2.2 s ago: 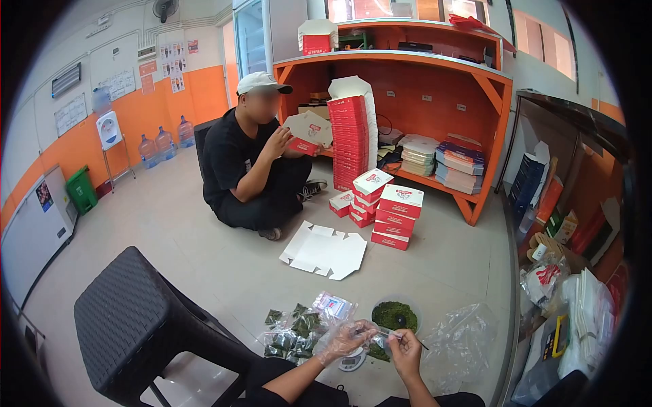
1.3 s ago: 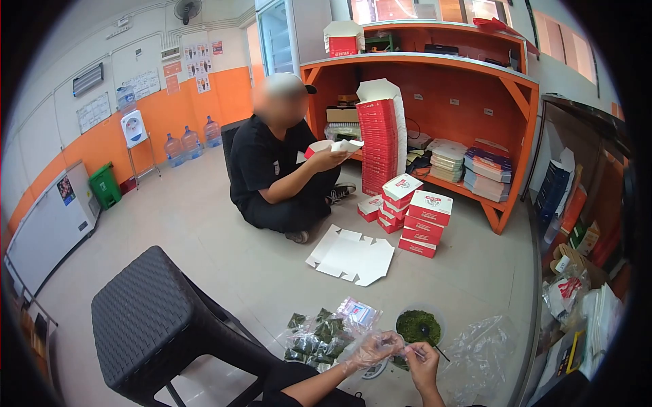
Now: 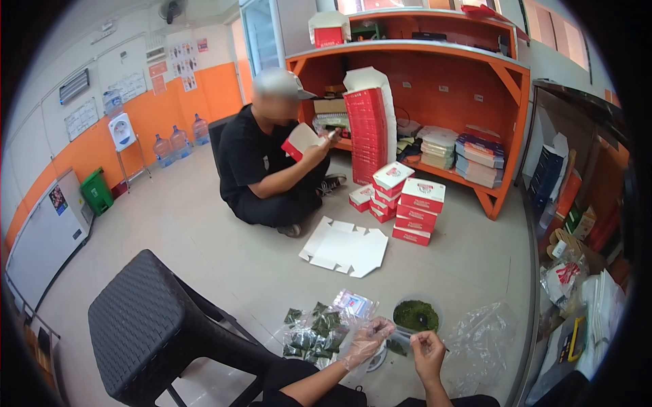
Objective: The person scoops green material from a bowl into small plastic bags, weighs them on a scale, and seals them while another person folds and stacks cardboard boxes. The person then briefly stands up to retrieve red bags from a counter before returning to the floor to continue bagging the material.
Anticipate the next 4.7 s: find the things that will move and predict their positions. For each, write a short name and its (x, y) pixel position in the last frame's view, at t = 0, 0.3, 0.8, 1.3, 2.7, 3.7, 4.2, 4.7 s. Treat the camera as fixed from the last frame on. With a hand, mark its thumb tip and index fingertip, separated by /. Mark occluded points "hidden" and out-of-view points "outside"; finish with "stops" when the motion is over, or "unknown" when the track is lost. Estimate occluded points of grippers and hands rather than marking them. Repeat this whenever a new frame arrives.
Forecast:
small clear bag of green material: (397, 342) (397, 338) (360, 337) (353, 328) (343, 324) stops
labelled pack of zip bags: (352, 303) (352, 303) (352, 303) (352, 303) (349, 299) (331, 297) (329, 293) (325, 296)
left hand: (393, 328)/(393, 329) (397, 337)/(397, 333) (372, 325)/(373, 326) (269, 289)/(274, 289) (292, 282)/(296, 281) (319, 281)/(340, 288) (309, 276)/(326, 282) (309, 275)/(317, 280)
right hand: (414, 338)/(416, 339) (410, 337)/(411, 337) (395, 338)/(395, 340) (369, 324)/(370, 323) (364, 307)/(368, 310) (344, 307)/(337, 300) stops

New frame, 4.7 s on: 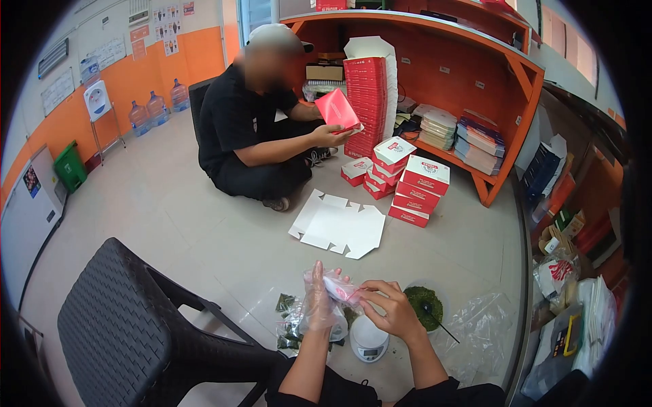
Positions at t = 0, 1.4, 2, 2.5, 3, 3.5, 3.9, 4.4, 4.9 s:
labelled pack of zip bags: (338, 289) (338, 289) (338, 284) (339, 283) (340, 286) (341, 289) (327, 285) (355, 271) (355, 271)
stack of empty clear zip bags: hidden hidden hidden hidden hidden hidden (388, 283) (363, 274) (368, 291)
left hand: (317, 264)/(323, 267) (324, 264)/(325, 266) (337, 268)/(328, 259) (344, 271)/(332, 258) (344, 271)/(332, 261) (321, 268)/(326, 270) (310, 270)/(320, 276) (303, 269)/(302, 266) (319, 269)/(311, 267)
right hand: (364, 306)/(360, 296) (363, 305)/(363, 295) (366, 302)/(367, 292) (367, 306)/(368, 294) (366, 302)/(366, 293) (373, 297)/(379, 289) (391, 291)/(395, 284) (369, 278)/(369, 277) (383, 287)/(387, 285)

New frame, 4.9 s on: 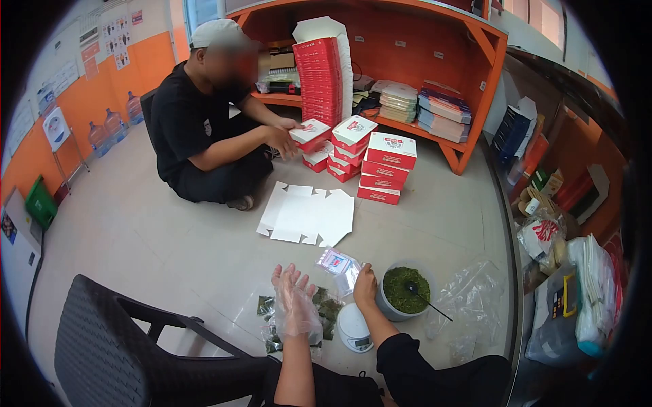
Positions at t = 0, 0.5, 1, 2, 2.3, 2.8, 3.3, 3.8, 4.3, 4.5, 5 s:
small clear zip bag: hidden (364, 291) (417, 334) (405, 329) (408, 324) (417, 324) (413, 327) (415, 327) (388, 317) (386, 313) (376, 309)
left hand: (288, 269)/(281, 267) (367, 294)/(355, 274) (410, 334)/(404, 324) (402, 332)/(393, 334) (404, 327)/(396, 326) (405, 324)/(392, 327) (408, 329)/(399, 331) (420, 346)/(424, 323) (402, 321)/(395, 298) (401, 318)/(393, 292) (392, 311)/(382, 293)
right hand: (363, 274)/(366, 270) (380, 294)/(375, 292) (419, 340)/(422, 341) (415, 334)/(421, 333) (411, 332)/(418, 332) (435, 316)/(430, 315) (415, 332)/(425, 323) (427, 332)/(430, 327) (438, 305)/(439, 298) (436, 306)/(434, 302) (432, 311)/(429, 307)

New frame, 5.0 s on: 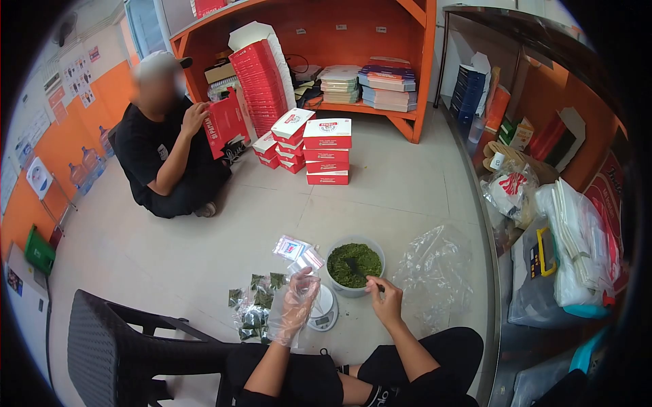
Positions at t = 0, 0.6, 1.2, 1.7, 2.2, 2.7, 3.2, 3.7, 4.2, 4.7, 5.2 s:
small clear zip bag: (305, 286) (303, 285) (302, 286) (325, 261) (351, 248) (355, 249) (356, 251) (351, 250) (349, 252) (360, 255) (356, 253)
black long-handled spoon: (368, 278) (369, 282) (369, 282) (388, 262) (395, 257) (382, 264) (381, 261) (375, 260) (380, 265) (376, 275) (373, 283)
left hand: (318, 286)/(309, 270) (316, 284)/(306, 268) (316, 284)/(304, 267) (334, 265)/(326, 247) (363, 256)/(356, 237) (370, 258)/(359, 241) (369, 253)/(360, 239) (362, 254)/(354, 242) (358, 251)/(350, 239) (362, 255)/(359, 239) (359, 262)/(354, 247)
right hand: (370, 283)/(367, 280) (377, 281)/(371, 280) (381, 281)/(373, 281) (410, 268)/(402, 266) (418, 264)/(409, 262) (397, 277)/(395, 269) (396, 277)/(396, 269) (390, 281)/(390, 272) (393, 277)/(392, 270) (359, 258)/(369, 252) (373, 251)/(374, 249)

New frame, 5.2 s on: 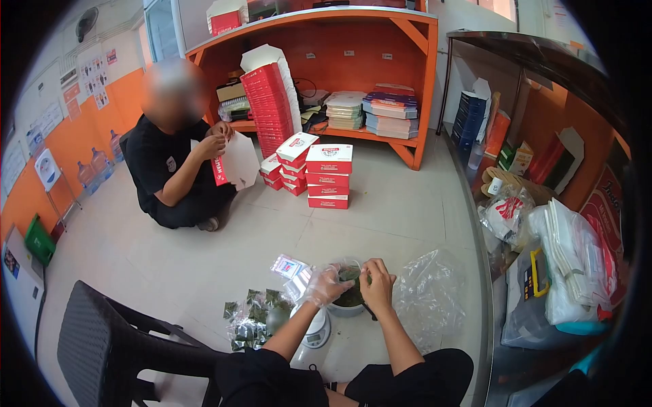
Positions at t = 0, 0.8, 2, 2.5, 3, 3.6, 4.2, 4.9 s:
small clear zip bag: (349, 274) (350, 276) (354, 262) (349, 289) (302, 314) (304, 314) (304, 314) (340, 356)
left hand: (351, 282)/(347, 268) (353, 279)/(351, 254) (319, 271)/(318, 263) (224, 277)/(229, 274) (226, 275)/(230, 271) (233, 276)/(237, 272) (232, 275)/(236, 271) (338, 369)/(341, 346)
right hand: (364, 271)/(365, 270) (367, 274)/(366, 273) (375, 266)/(375, 266) (355, 293)/(357, 294) (315, 320)/(317, 322) (335, 346)/(337, 347) (331, 330)/(333, 329) (356, 375)/(358, 370)

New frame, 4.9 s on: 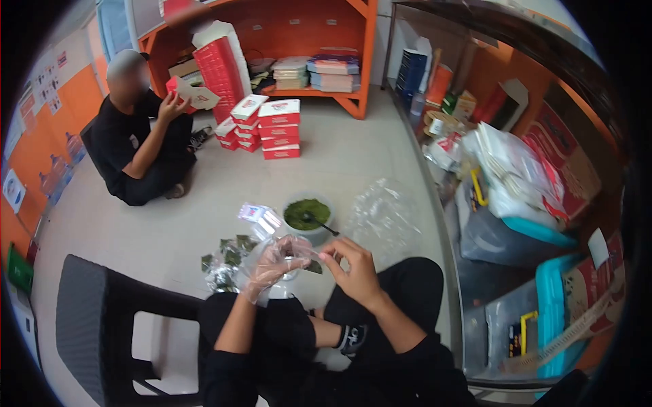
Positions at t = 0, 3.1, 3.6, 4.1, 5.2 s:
small clear zip bag: (310, 259) outside outside hidden outside
left hand: (309, 262)/(308, 243) outside outside unknown
right hand: (324, 258)/(325, 253) outside outside unknown

